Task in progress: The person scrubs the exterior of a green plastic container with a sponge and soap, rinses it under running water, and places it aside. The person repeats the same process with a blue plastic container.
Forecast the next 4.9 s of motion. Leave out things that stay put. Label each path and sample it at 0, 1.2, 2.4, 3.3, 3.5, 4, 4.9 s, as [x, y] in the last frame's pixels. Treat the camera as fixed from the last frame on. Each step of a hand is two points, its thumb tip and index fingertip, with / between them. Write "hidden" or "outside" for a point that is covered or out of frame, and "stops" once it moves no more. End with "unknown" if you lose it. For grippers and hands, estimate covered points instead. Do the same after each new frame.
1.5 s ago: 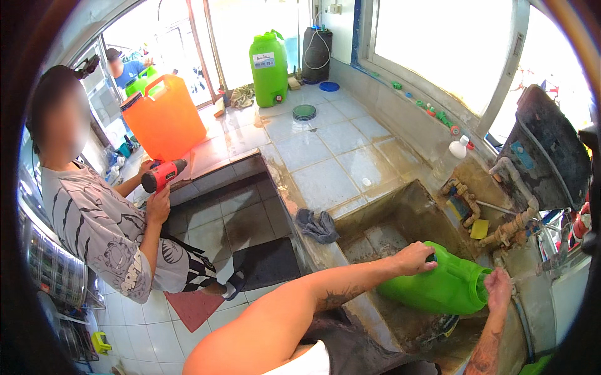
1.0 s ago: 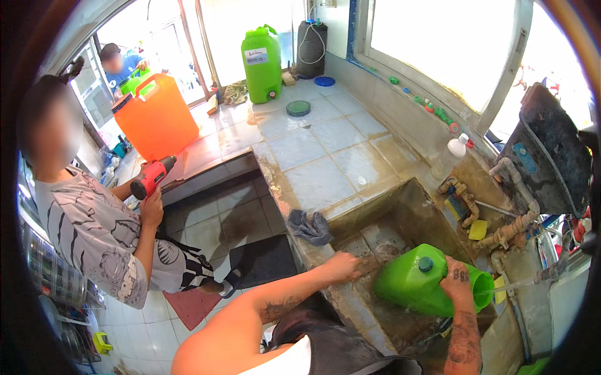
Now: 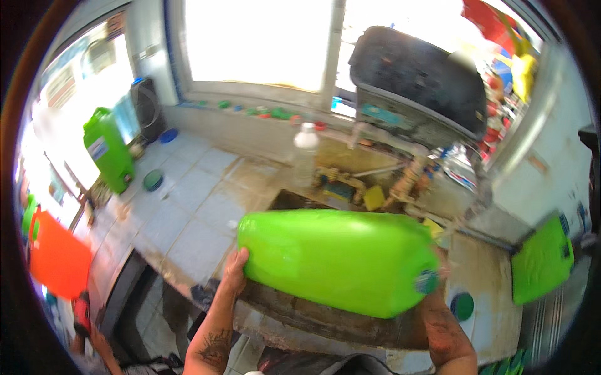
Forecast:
green plastic jerrycan: [338, 261] [336, 262] [325, 273] [458, 290] [515, 304] [511, 314] [501, 294]
round green and blue lid: [462, 306] [462, 306] [462, 306] [462, 306] [462, 306] [464, 296] [544, 278]
left hand: [243, 244]/[258, 244] [276, 227]/[265, 224] [382, 279]/[365, 239] [366, 305]/[369, 295] [414, 347]/[423, 326] [451, 314]/[468, 290] [547, 293]/[551, 286]
right hand: [417, 249]/[417, 240] [390, 266]/[389, 264] [365, 289]/[360, 287] [554, 257]/[542, 256] [545, 286]/[548, 269] [555, 300]/[560, 294] [547, 272]/[553, 265]

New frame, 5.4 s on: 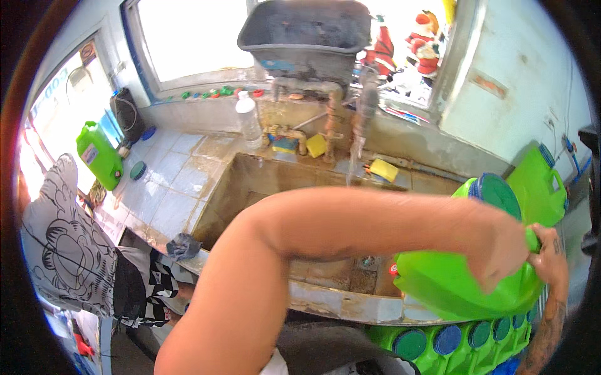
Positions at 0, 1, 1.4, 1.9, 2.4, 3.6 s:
green plastic jerrycan: [465, 272] [155, 129] [143, 130] [156, 120] stops
round green and blue lid: [498, 197] [146, 83] [137, 84] [155, 73] stops
green plastic jerrycan: [538, 186] [538, 186] [538, 186] [538, 186] [504, 184] [322, 200]
left hand: [476, 283]/[477, 268] [129, 130]/[124, 113] [167, 164]/[161, 153] [253, 254]/[251, 252] [262, 247]/[261, 239] [328, 180]/[333, 170]
right hand: [528, 258]/[533, 229] [225, 131]/[226, 116] [491, 255]/[491, 253] [545, 168]/[553, 161] [521, 170]/[522, 155] [355, 177]/[356, 163]

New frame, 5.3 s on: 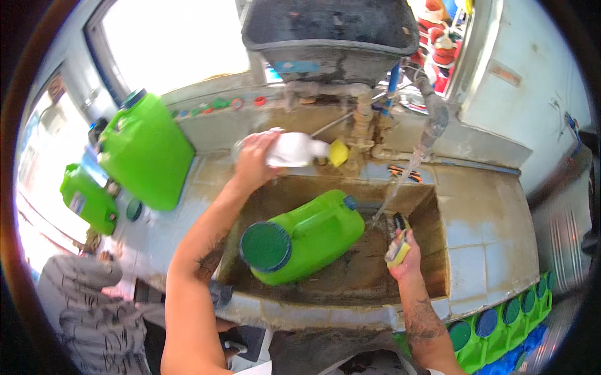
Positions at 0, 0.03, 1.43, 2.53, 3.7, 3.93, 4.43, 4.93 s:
green plastic jerrycan: [305, 236] [305, 236] [305, 236] [301, 234] [298, 235] [297, 238] [319, 225] [307, 233]
clear soap bottle with white cap: [285, 150] [286, 151] [242, 126] [249, 128] stops
yellow scouring sponge: [398, 249] [395, 244] [396, 234] [310, 199] [295, 223] [308, 216] [314, 253] [300, 226]
left hand: [280, 165]/[279, 131] [282, 167]/[287, 134] [252, 132]/[236, 121] [317, 221]/[306, 209] [289, 183]/[294, 186] [295, 191]/[295, 189] [301, 199]/[298, 205] [273, 211]/[270, 217]
right hand: [409, 233]/[400, 229] [408, 227]/[397, 223] [407, 228]/[391, 219] [320, 263]/[306, 228] [296, 223]/[292, 215] [308, 226]/[305, 213] [305, 265]/[305, 237] [303, 239]/[302, 219]

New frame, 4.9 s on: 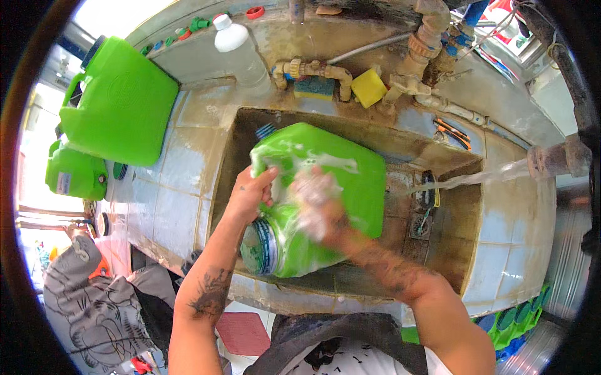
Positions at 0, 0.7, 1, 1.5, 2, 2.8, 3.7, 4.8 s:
green plastic jerrycan: [319, 199] [314, 206] [299, 207] [315, 216] [333, 219] [337, 230] [336, 242] [318, 201]
yellow scouring sponge: [310, 195] [304, 193] [356, 206] [309, 137] [307, 149] [383, 211] [337, 193] [323, 190]
left hand: [274, 170]/[271, 175] [267, 182]/[264, 183] [251, 191]/[252, 185] [281, 190]/[284, 179] [314, 182]/[315, 171] [275, 218]/[282, 204] [277, 222]/[278, 212] [270, 209]/[269, 198]
right hand: [313, 209]/[313, 183] [310, 204]/[313, 176] [342, 215]/[351, 196] [326, 151]/[319, 141] [308, 153]/[307, 143] [376, 216]/[374, 198] [351, 203]/[342, 188] [318, 208]/[328, 174]

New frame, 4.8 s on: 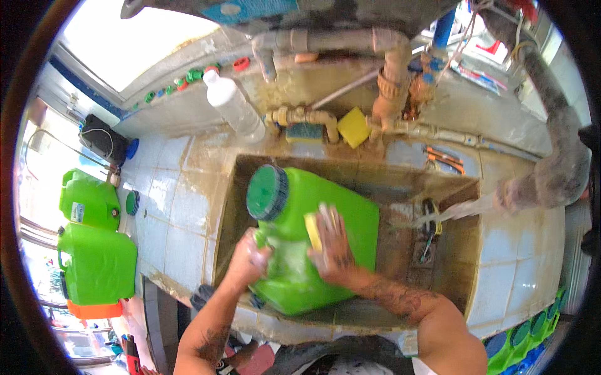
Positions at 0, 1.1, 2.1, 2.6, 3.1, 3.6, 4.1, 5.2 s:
green plastic jerrycan: [315, 239] [323, 261] [321, 267] [369, 282] [349, 250] [361, 247] [314, 248] [307, 256]
yellow scouring sponge: [316, 231] [360, 178] [385, 195] [416, 240] [435, 263] [344, 248] [373, 231] [356, 254]
left hand: [269, 249]/[267, 239] [311, 261]/[304, 243] [328, 257]/[328, 254] [320, 263]/[326, 246] [286, 258]/[291, 248] [281, 242]/[282, 221] [348, 235]/[351, 220] [345, 246]/[347, 227]
right hand: [312, 247]/[320, 216] [343, 201]/[355, 184] [392, 203]/[389, 195] [412, 261]/[415, 221] [420, 267]/[425, 246] [346, 268]/[358, 233] [359, 247]/[363, 230] [359, 262]/[362, 255]

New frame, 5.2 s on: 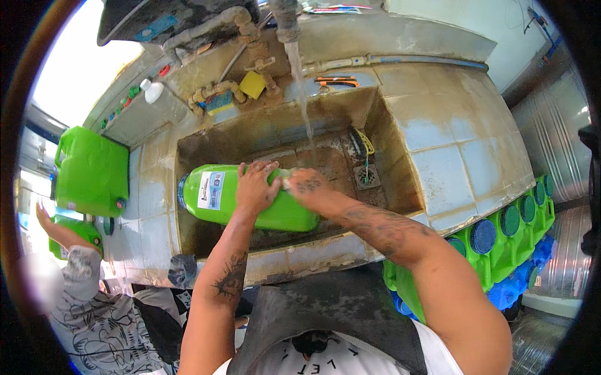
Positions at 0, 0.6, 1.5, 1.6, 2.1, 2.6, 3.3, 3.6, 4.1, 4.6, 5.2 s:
green plastic jerrycan: [249, 197] [252, 204] [288, 168] [284, 180] [271, 200] [266, 190] [262, 185] [262, 187] [264, 191] [267, 187] [273, 191]
yellow scouring sponge: [288, 183] [337, 67] [337, 73] stops
yellow scrub brush with black bristles: [361, 142] [361, 142] [353, 170] [346, 158] [292, 151] [317, 192] [270, 192] [264, 176] [276, 158] [340, 196] [354, 166]
left hand: [277, 180]/[275, 163] [305, 188]/[294, 174] [267, 158]/[271, 136] [246, 166]/[251, 142] [231, 184]/[238, 159] [230, 161]/[238, 147] [232, 150]/[238, 141] [233, 151]/[239, 141] [230, 157]/[236, 147] [231, 156]/[236, 145] [241, 163]/[245, 152]
right hand: [295, 190]/[294, 182] [345, 78]/[342, 69] [344, 172]/[355, 161] [338, 164]/[345, 151] [280, 177]/[273, 148] [313, 211]/[314, 182] [282, 214]/[279, 178] [268, 199]/[265, 166] [290, 179]/[290, 150] [327, 213]/[326, 186] [337, 176]/[340, 157]

